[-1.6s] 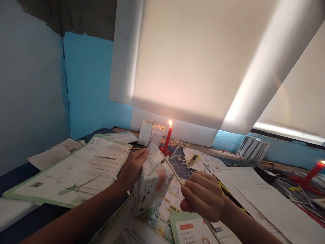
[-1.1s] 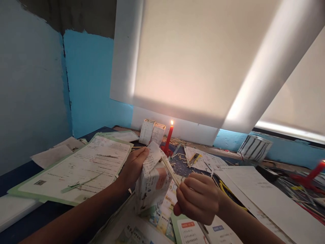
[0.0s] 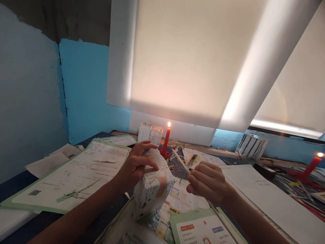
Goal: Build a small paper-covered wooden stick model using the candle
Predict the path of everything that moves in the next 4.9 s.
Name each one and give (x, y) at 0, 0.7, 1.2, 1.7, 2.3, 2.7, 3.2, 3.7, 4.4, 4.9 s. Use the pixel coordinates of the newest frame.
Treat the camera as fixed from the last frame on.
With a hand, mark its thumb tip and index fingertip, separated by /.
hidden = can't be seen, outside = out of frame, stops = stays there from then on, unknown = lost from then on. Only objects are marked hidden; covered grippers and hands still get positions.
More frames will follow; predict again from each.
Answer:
long thin wooden sticks: (196, 182) (196, 175) (202, 166) (191, 121) (184, 123) (183, 123) (183, 123) (185, 121) (187, 121) (193, 125)
left hand: (148, 161)/(158, 172) (148, 163)/(160, 173) (147, 156)/(159, 152) (153, 162)/(157, 158) (152, 164)/(155, 165) stops
right hand: (187, 188)/(189, 186) (186, 177)/(190, 178) (191, 155)/(192, 161) (188, 115)/(187, 122) (181, 118)/(181, 124) (180, 118)/(179, 125) (179, 117)/(179, 124) (180, 117)/(178, 120) (182, 116)/(180, 119) (186, 116)/(184, 117)

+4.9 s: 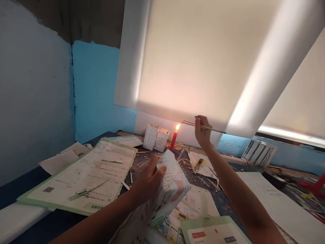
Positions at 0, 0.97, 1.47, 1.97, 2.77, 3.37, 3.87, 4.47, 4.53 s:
long thin wooden sticks: (203, 127) (225, 180) (204, 192) (202, 190) (224, 173) (222, 175) (222, 175) (231, 167) (231, 163)
left hand: (164, 165)/(164, 167) (160, 163)/(166, 155) unknown
right hand: (197, 119)/(194, 119) (207, 165)/(200, 158) (186, 191)/(185, 184) (185, 192)/(185, 183) (211, 172)/(208, 167) (209, 173)/(206, 169) (208, 173)/(206, 169) (216, 154)/(214, 154) (218, 148)/(215, 148)

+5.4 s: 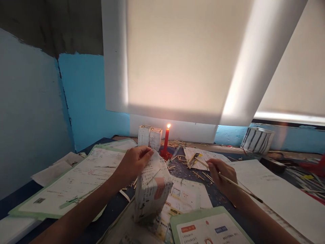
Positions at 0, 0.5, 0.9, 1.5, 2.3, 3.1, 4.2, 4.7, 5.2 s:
long thin wooden sticks: (222, 177) (222, 177) (222, 176) (188, 126) (177, 122) (178, 124) (175, 181) (178, 187) (189, 188)
left hand: (155, 151)/(153, 159) (155, 152)/(153, 158) (154, 149)/(152, 158) (158, 162)/(149, 169) (143, 165)/(150, 166) (144, 168)/(143, 178) (146, 169)/(151, 156) stops
right hand: (209, 164)/(207, 164) (210, 165)/(207, 164) (209, 164)/(207, 163) (180, 120)/(179, 122) (172, 118)/(171, 120) (173, 118)/(173, 121) (162, 183)/(164, 183) (163, 188)/(160, 185) (175, 178)/(169, 176)

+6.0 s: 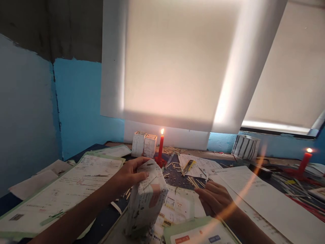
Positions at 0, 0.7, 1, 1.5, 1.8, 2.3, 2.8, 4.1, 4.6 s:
paper-covered wooden stick model: (147, 198) (148, 202) (148, 203) (146, 199) (146, 202) (147, 201) (148, 199) (150, 197) (142, 190)
long thin wooden sticks: (203, 190) (202, 188) (202, 189) (200, 187) (199, 188) (199, 188) (229, 179) (201, 195) (199, 197)
left hand: (150, 175)/(154, 166) (148, 181)/(161, 171) (148, 205)/(161, 169) (148, 196)/(146, 163) (147, 199)/(149, 175) (146, 197)/(153, 178) (148, 190)/(158, 172) (150, 189)/(153, 179) (142, 178)/(140, 170)
right hand: (200, 194)/(193, 190) (199, 192)/(193, 189) (200, 191)/(192, 188) (199, 193)/(192, 190) (199, 193)/(193, 191) (199, 193)/(193, 191) (210, 168)/(206, 168) (203, 191)/(189, 186) (200, 185)/(192, 177)

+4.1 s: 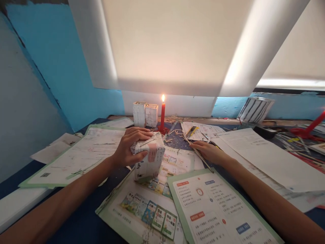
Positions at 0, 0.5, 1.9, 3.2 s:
paper-covered wooden stick model: (149, 157) (141, 152) (137, 128) (138, 127)
long thin wooden sticks: (199, 154) (196, 155) (213, 154) (213, 154)
yellow-handled scissors: (214, 144) hidden (224, 152) (216, 151)
left hand: (148, 151)/(151, 142) (140, 143)/(138, 136) (123, 128)/(130, 124) (121, 129)/(132, 128)
right hand: (201, 150)/(188, 148) (199, 146)/(192, 140) (232, 155)/(233, 157) (211, 152)/(220, 155)

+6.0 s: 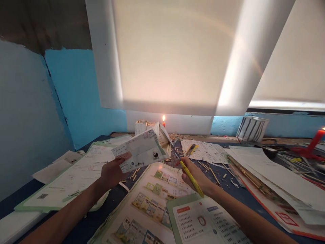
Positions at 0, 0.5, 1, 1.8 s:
paper-covered wooden stick model: hidden (145, 153) (137, 144) (147, 155)
right hand: (178, 174)/(179, 166) (178, 169)/(185, 174) (181, 174)/(175, 171) (179, 174)/(178, 169)

